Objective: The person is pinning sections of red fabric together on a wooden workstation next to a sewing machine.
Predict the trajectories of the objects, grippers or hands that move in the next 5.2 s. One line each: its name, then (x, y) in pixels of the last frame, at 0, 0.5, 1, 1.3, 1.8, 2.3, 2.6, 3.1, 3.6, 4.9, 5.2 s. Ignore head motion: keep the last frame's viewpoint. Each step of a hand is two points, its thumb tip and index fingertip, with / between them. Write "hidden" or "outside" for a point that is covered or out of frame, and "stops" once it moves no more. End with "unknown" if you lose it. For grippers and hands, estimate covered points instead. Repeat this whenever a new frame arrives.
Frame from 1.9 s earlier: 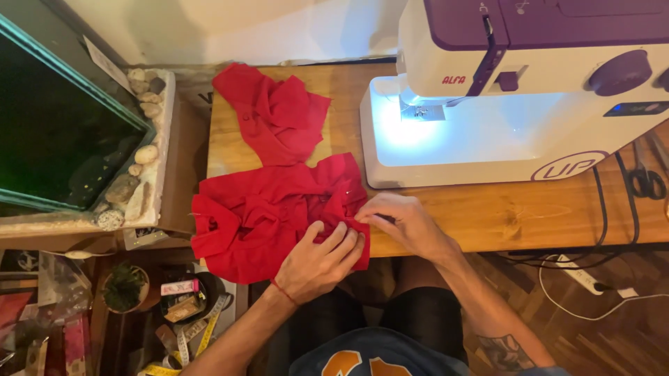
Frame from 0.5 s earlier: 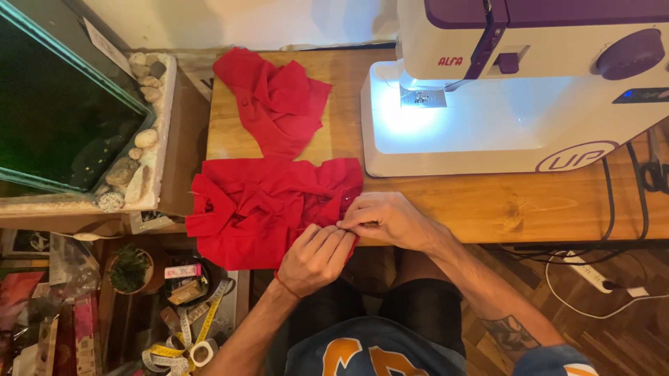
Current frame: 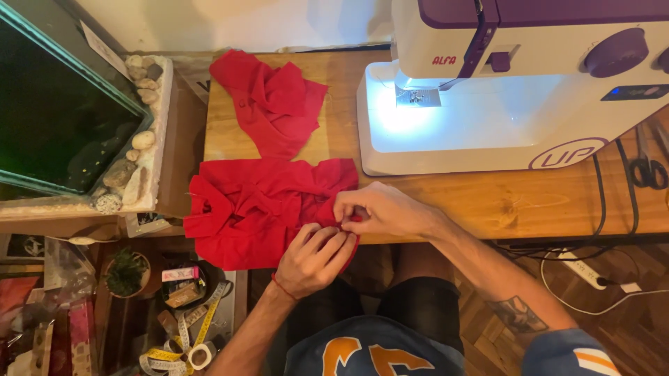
red fabric piece with pinned straps: (272, 212) (269, 213) (270, 214) (270, 215) (271, 215) (272, 215) (271, 214) (270, 209) (270, 198) (274, 204) (273, 206)
sewing pin: (341, 227) (339, 231) (339, 233) (338, 233) (340, 225) (341, 216) (342, 211) stops
left hand: (348, 246)/(353, 238) (354, 255)/(355, 248) (351, 253)/(349, 250) (349, 251)/(349, 249) (347, 248)/(351, 246) (352, 255)/(356, 244) (369, 282)/(350, 242) (340, 216)/(346, 186) (341, 208)/(344, 172) (279, 217)/(273, 180) (235, 252)/(225, 213)
right hand: (344, 228)/(337, 222) (339, 235)/(336, 228) (340, 237)/(337, 230) (341, 240)/(340, 233) (345, 238)/(343, 235) (356, 207)/(353, 210) (379, 244)/(363, 222) (347, 274)/(354, 233) (351, 277)/(350, 242) (369, 274)/(372, 257) (460, 217)/(458, 195)

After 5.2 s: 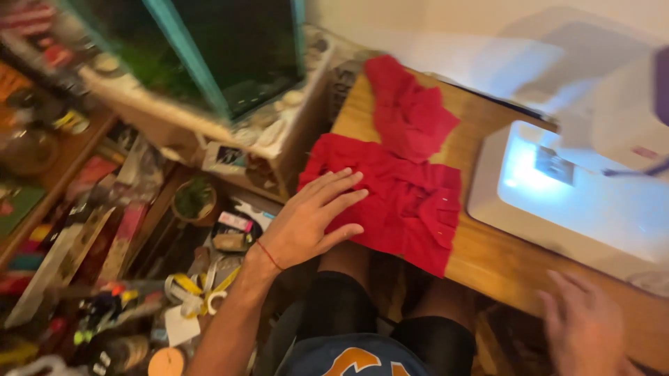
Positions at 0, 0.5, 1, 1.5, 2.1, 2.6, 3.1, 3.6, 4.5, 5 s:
sewing pin: hidden hidden hidden hidden hidden (510, 354) (550, 373) hidden hidden hidden
left hand: (362, 229)/(367, 192) (318, 239)/(315, 216) (323, 243)/(322, 222) (351, 254)/(353, 233) (431, 292)/(430, 271) (469, 243)/(468, 209) (450, 276)/(453, 229) (449, 292)/(450, 239) (451, 300)/(449, 244) (321, 180)/(322, 170)
right hand: (541, 293)/(550, 272) (565, 279)/(562, 257) (566, 279)/(567, 272) (565, 275)/(563, 267) (587, 276)/(585, 273) (520, 340)/(513, 340) (564, 360)/(557, 361) (578, 318)/(571, 314) (612, 275)/(614, 272) (526, 241)/(530, 239)

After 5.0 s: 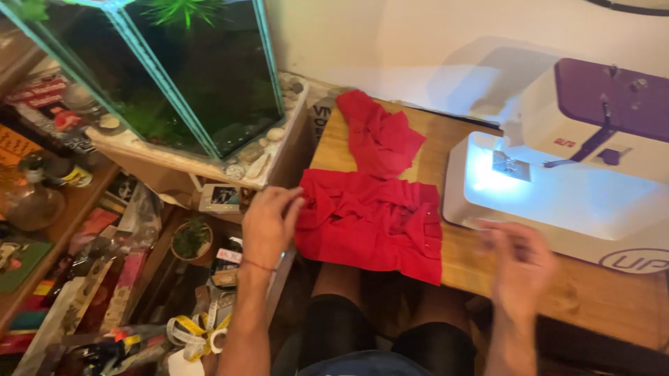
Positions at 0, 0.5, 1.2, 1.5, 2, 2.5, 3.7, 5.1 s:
left hand: (305, 199)/(306, 190) (301, 184)/(300, 191) (306, 193)/(300, 188) (305, 193)/(301, 188) (302, 190)/(300, 189) stops
right hand: (490, 229)/(492, 227) (313, 201)/(309, 199) (315, 190)/(313, 189) (314, 190)/(311, 187) (315, 192)/(311, 189) (313, 194)/(312, 191) (315, 197)/(309, 196) (317, 192)/(314, 189)

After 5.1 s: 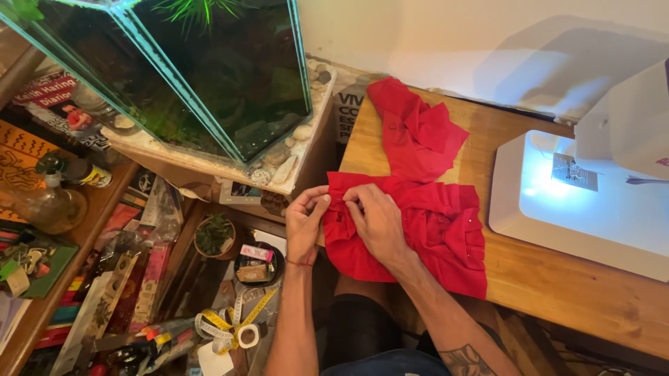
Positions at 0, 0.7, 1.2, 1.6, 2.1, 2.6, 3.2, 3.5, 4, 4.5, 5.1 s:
left hand: (329, 196)/(330, 187) (327, 198)/(320, 179) (320, 216)/(312, 201) (333, 246)/(332, 234) (327, 243)/(333, 235) (304, 241)/(310, 233) (337, 237)/(327, 233) (340, 245)/(329, 247) (337, 250)/(326, 256) (337, 254)/(330, 256) (339, 261)/(336, 247)
right hand: (349, 203)/(345, 199) (345, 204)/(344, 198) (395, 217)/(394, 206) (601, 295)/(608, 287) (604, 298)/(606, 281) (594, 285)/(594, 278) (501, 266)/(500, 269) (352, 265)/(349, 266) (357, 266)/(356, 265) (356, 259)/(355, 257) (353, 263)/(347, 259)

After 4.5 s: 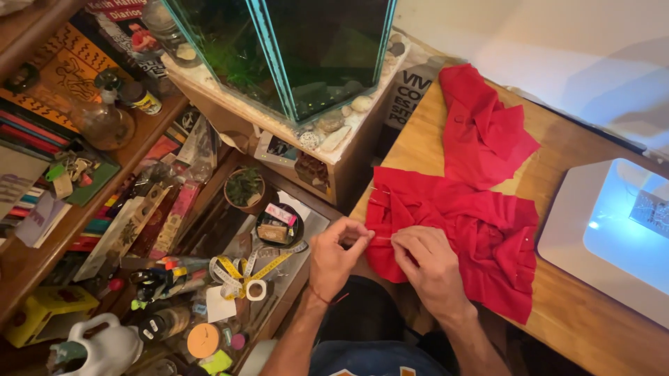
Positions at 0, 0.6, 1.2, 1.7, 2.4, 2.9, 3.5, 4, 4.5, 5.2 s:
red fabric piece with pinned straps: (455, 238) (456, 239) (457, 239) (457, 241) (455, 240) (457, 240) (441, 238) (439, 233) (453, 246) (500, 300)
left hand: (373, 233)/(366, 233) (374, 241)/(374, 225) (373, 242)/(374, 227) (378, 243)/(379, 223) (368, 232)/(370, 217) (374, 234)/(375, 218) (382, 225)/(371, 219) (398, 214)/(378, 205) (359, 197)/(351, 169) (327, 202)/(365, 196)
right hand: (394, 244)/(393, 241) (389, 247)/(384, 241) (385, 245)/(383, 242) (384, 240)/(381, 239) (386, 235)/(384, 235) (385, 236)/(384, 236) (496, 257)/(515, 260) (481, 251)/(498, 256) (583, 272)/(587, 258) outside

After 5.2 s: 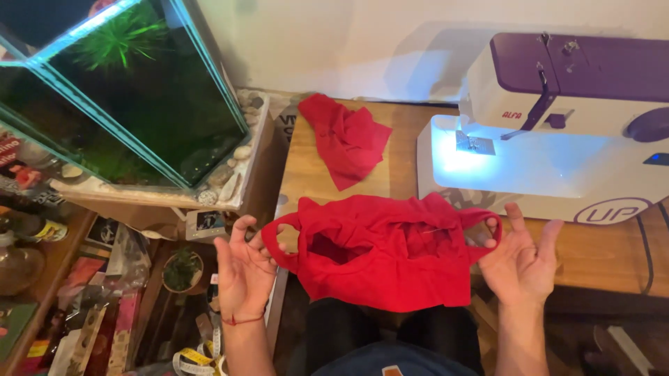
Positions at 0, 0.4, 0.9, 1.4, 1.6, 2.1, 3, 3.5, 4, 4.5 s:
red fabric piece with pinned straps: (382, 251) (369, 256) (362, 254) (357, 233) (354, 234) (355, 232) (357, 229) (346, 229) stops
left hand: (218, 238)/(252, 221) (191, 253)/(230, 235) (189, 253)/(228, 237) (307, 223)/(302, 207) (288, 234)/(282, 213) (300, 240)/(285, 219) (278, 221)/(280, 206) (280, 242)/(275, 204) (362, 261)/(356, 201) (358, 264)/(357, 203)
right hand: (557, 218)/(510, 209) (540, 214)/(495, 204) (532, 211)/(485, 200) (406, 210)/(399, 189) (414, 231)/(410, 209) (406, 234)/(405, 202) (420, 244)/(426, 196) (407, 254)/(415, 203) (381, 249)/(384, 208) (382, 202)/(380, 180)

